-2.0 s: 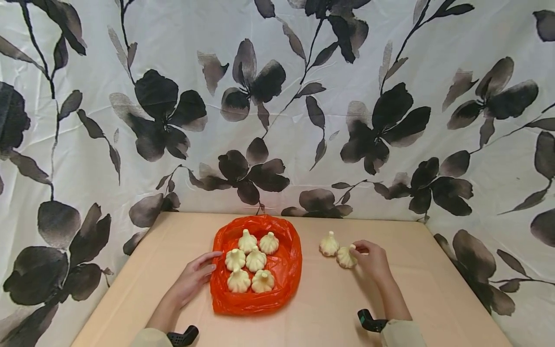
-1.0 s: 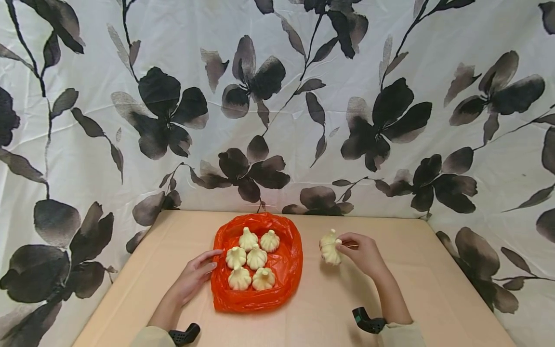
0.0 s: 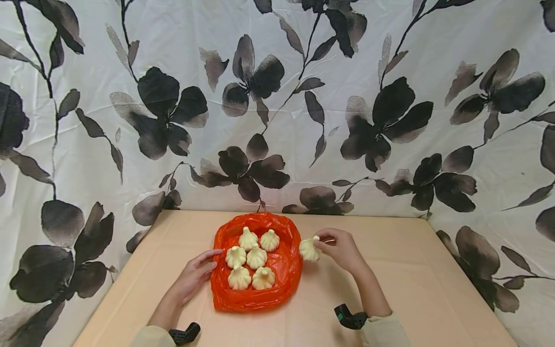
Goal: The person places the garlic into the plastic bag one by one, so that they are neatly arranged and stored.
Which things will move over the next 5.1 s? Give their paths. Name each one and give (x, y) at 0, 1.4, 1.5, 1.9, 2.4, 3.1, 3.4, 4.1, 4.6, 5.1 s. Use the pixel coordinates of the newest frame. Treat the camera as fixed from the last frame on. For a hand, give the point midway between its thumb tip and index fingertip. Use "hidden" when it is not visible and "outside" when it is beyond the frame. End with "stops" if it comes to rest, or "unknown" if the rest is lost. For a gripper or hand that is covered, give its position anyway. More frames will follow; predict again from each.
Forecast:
white garlic bulb: (310, 250) (280, 254) (279, 255) (275, 260) (277, 269) (281, 283) (281, 285) (287, 272) stops
right hand: (313, 242) (280, 246) (279, 247) (275, 253) (276, 262) (279, 279) (280, 281) (289, 260) (297, 257) (304, 256)

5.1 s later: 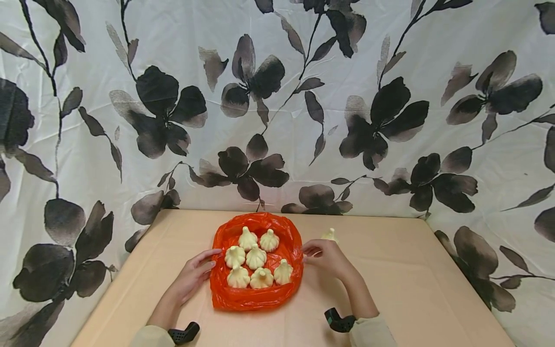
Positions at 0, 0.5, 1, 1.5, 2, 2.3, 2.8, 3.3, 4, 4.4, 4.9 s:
white garlic bulb: (330, 237) (330, 237) (330, 237) (330, 237) (330, 237) (330, 237) (326, 241) (327, 239) (324, 237) (318, 236) (312, 235)
right hand: (300, 257) (311, 255) (326, 251) (330, 248) (334, 245) (336, 241) (333, 236) (331, 233) (328, 232) (321, 232) (314, 232)

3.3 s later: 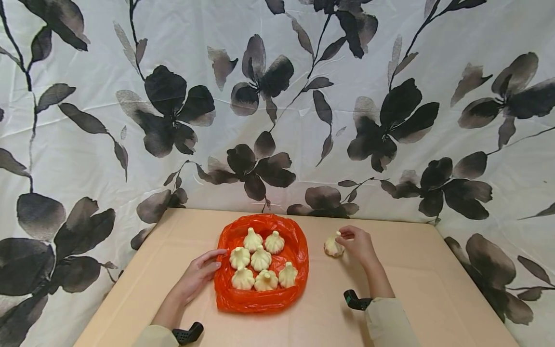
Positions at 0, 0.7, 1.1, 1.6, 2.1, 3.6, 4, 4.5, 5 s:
white garlic bulb: (334, 246) (332, 244) (325, 243) (319, 243) (312, 237) (289, 236) (288, 241) stops
left hand: (221, 258) (221, 258) (220, 257) (220, 257) (222, 254) (224, 248) (225, 248) (224, 249) (221, 239)
right hand: (337, 236) (334, 236) (328, 236) (320, 236) (312, 231) (287, 230) (285, 237) (283, 239) (295, 230)

